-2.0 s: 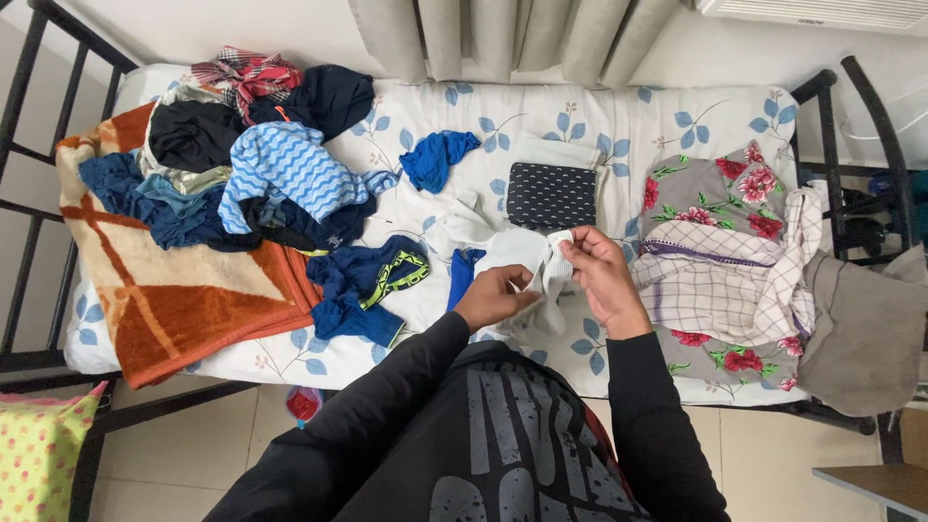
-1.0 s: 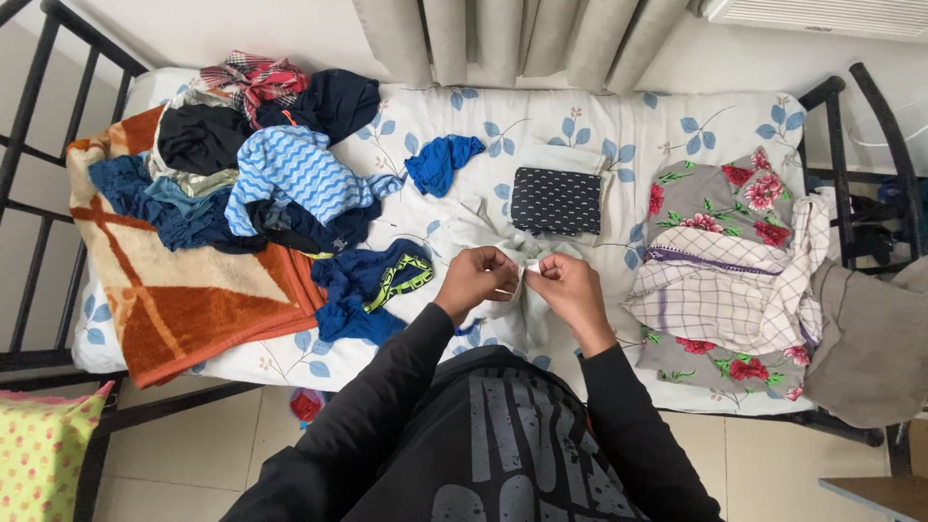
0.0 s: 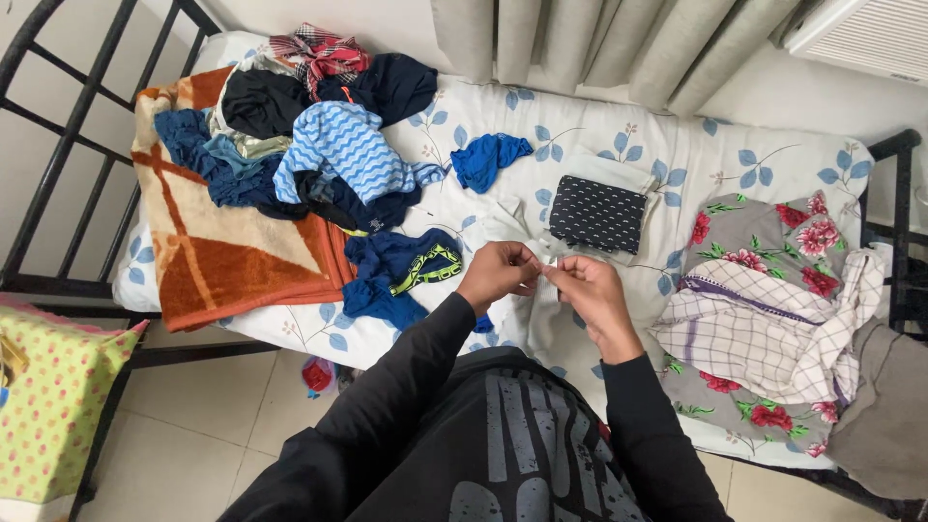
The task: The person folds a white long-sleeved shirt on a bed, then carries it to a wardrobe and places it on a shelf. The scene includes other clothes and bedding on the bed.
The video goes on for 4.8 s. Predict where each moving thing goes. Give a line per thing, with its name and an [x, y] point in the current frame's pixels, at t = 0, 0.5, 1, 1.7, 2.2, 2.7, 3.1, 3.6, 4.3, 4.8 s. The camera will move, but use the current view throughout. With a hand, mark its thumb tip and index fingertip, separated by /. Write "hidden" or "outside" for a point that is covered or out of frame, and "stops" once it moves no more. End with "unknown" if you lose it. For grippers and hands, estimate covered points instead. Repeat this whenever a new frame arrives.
white long-sleeved shirt: [538, 299] [537, 290] [532, 296] [536, 300] [539, 305] [540, 305] [532, 301] [530, 302] [537, 277] [538, 282]

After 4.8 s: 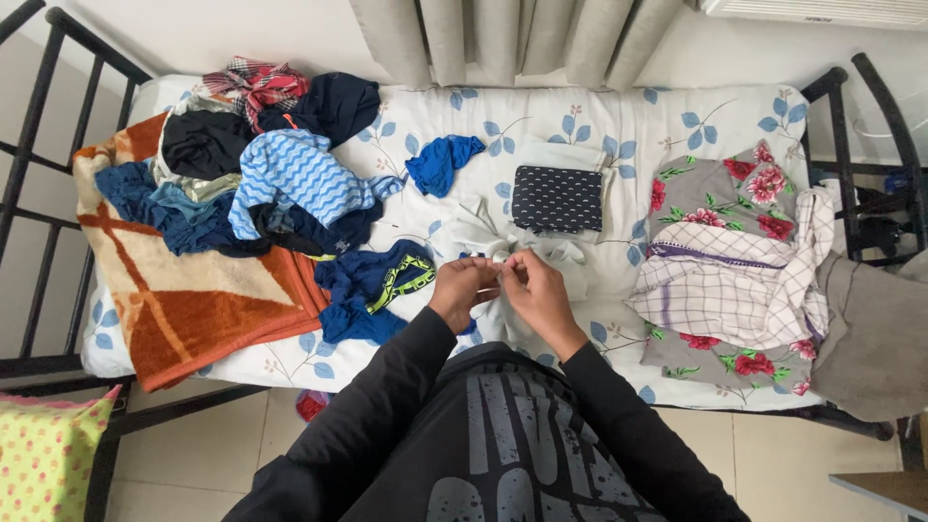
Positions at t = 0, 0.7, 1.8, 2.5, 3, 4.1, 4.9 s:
white long-sleeved shirt: [502, 276] [502, 256] [527, 282] [539, 270] [533, 263] [531, 292] [527, 295]
left hand: [500, 269]/[499, 268] [508, 261]/[507, 268] [497, 260]/[501, 249] [519, 248]/[502, 241] [536, 274]/[529, 269] [529, 274]/[529, 277] [516, 275]/[519, 280]
right hand: [500, 270]/[505, 270] [505, 272]/[512, 276] [555, 240]/[550, 235] [590, 224]/[585, 214] [571, 224]/[572, 204] [535, 274]/[540, 272] [533, 280]/[532, 276]

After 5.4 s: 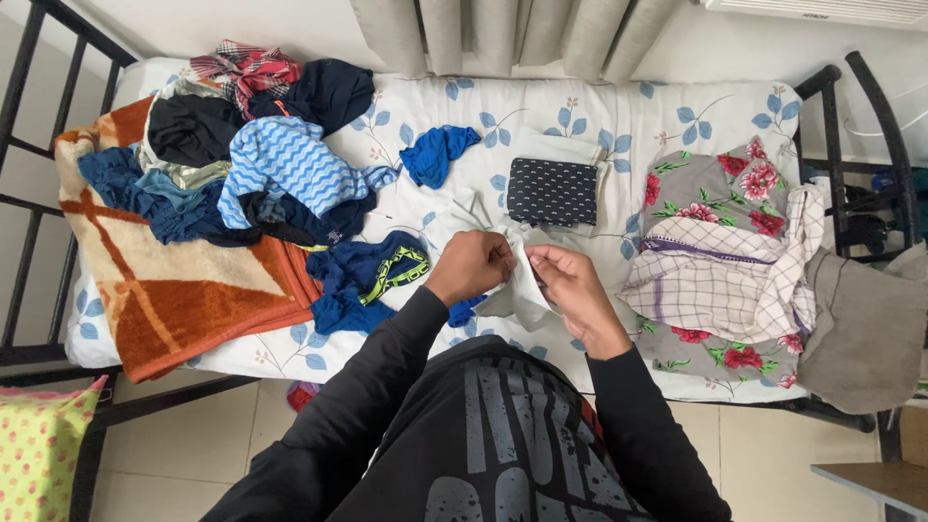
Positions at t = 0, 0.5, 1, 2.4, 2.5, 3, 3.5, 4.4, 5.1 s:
white long-sleeved shirt: [519, 284] [520, 287] [520, 283] [508, 268] [507, 269] [511, 286] [508, 285] [510, 301] [477, 236]
left hand: [508, 266]/[507, 265] [505, 268]/[512, 272] [503, 262]/[508, 267] [504, 249]/[511, 264] [504, 248]/[511, 262] [497, 258]/[504, 264] [499, 253]/[502, 262] [476, 311]/[482, 310] [484, 284]/[473, 230]
right hand: [534, 261]/[522, 255] [524, 265]/[521, 265] [535, 256]/[524, 253] [511, 264]/[510, 254] [511, 261]/[512, 255] [506, 270]/[518, 249] [506, 266]/[509, 258] [513, 285]/[512, 274] [534, 213]/[563, 172]

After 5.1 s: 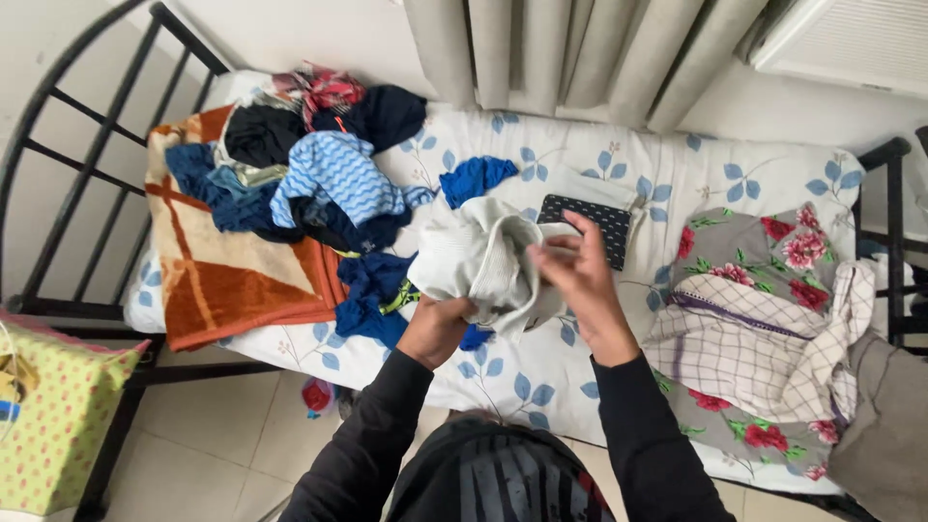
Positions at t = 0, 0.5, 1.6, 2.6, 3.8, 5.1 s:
white long-sleeved shirt: [478, 264] [478, 280] [540, 197] [531, 236] [499, 305] [500, 313]
left hand: [479, 310]/[477, 257] [502, 281]/[445, 197] [394, 181]/[380, 144] [352, 262]/[381, 247] [486, 412]/[478, 410] [424, 391]/[414, 383]
right hand: [531, 249]/[569, 214] [519, 203]/[537, 152] [687, 183]/[699, 176] [711, 328]/[681, 291] [571, 377]/[565, 361] [575, 391]/[581, 371]

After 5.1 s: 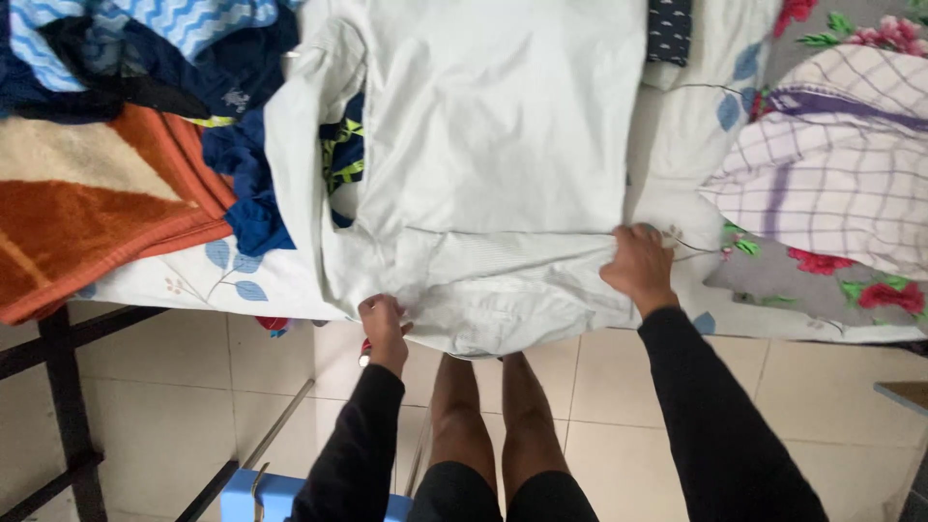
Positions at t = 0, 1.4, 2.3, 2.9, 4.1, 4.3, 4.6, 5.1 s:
white long-sleeved shirt: [486, 174] [473, 155] [508, 173] [502, 181] [507, 157] [521, 147] [511, 139] [540, 159]
left hand: [396, 307]/[381, 296] [360, 263]/[361, 246] [426, 278]/[455, 256] [389, 269]/[377, 221] [361, 190]/[351, 206] [427, 64]/[368, 57] [398, 1]/outside [534, 84]/[517, 33]
right hand: [610, 270]/[614, 238] [311, 146]/[334, 158] [629, 290]/[620, 241] [608, 274]/[620, 272] [414, 302]/[422, 276] [427, 306]/[418, 298] [493, 281]/[491, 282] [588, 277]/[628, 272]

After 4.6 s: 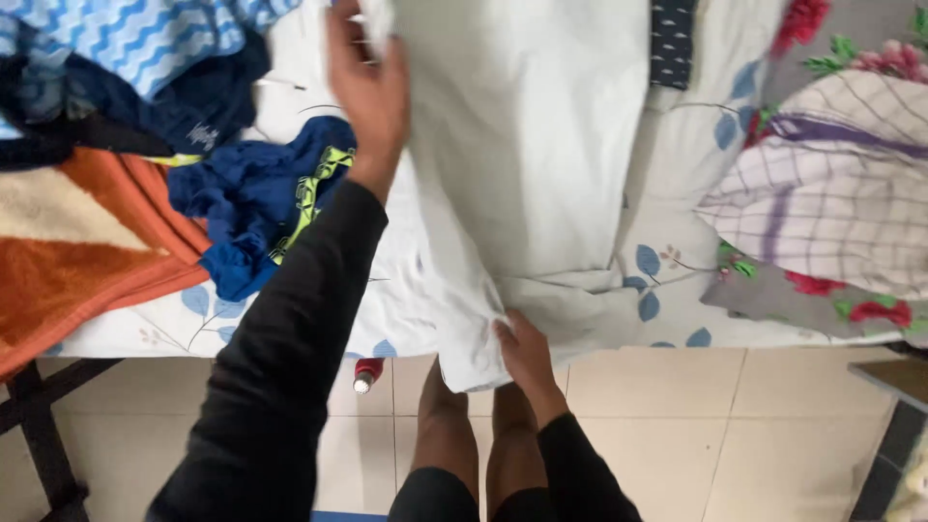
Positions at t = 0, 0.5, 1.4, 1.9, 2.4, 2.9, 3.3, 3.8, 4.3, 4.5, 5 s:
white long-sleeved shirt: [515, 181] [542, 193] [495, 196] [494, 184] [498, 182] [495, 301] [487, 308] [489, 327] [505, 265] [497, 322] [489, 303]
left hand: [388, 41]/[369, 8] [535, 118]/[515, 63] [435, 13]/[396, 27] [502, 47]/[469, 32] [510, 86]/outside [488, 384]/[468, 357] [466, 328]/[424, 296] [493, 328]/[455, 289] [479, 257]/[474, 229] [453, 321]/[477, 308] [480, 321]/[423, 291]
right hand: [498, 321]/[495, 318] [595, 311]/[633, 300] [462, 357]/[472, 315] [488, 330]/[498, 295] [510, 223]/[501, 192] [532, 322]/[536, 317] [508, 330]/[542, 301] [500, 330]/[507, 308] [537, 268]/[539, 247] [542, 318]/[535, 285] [494, 307]/[554, 270]

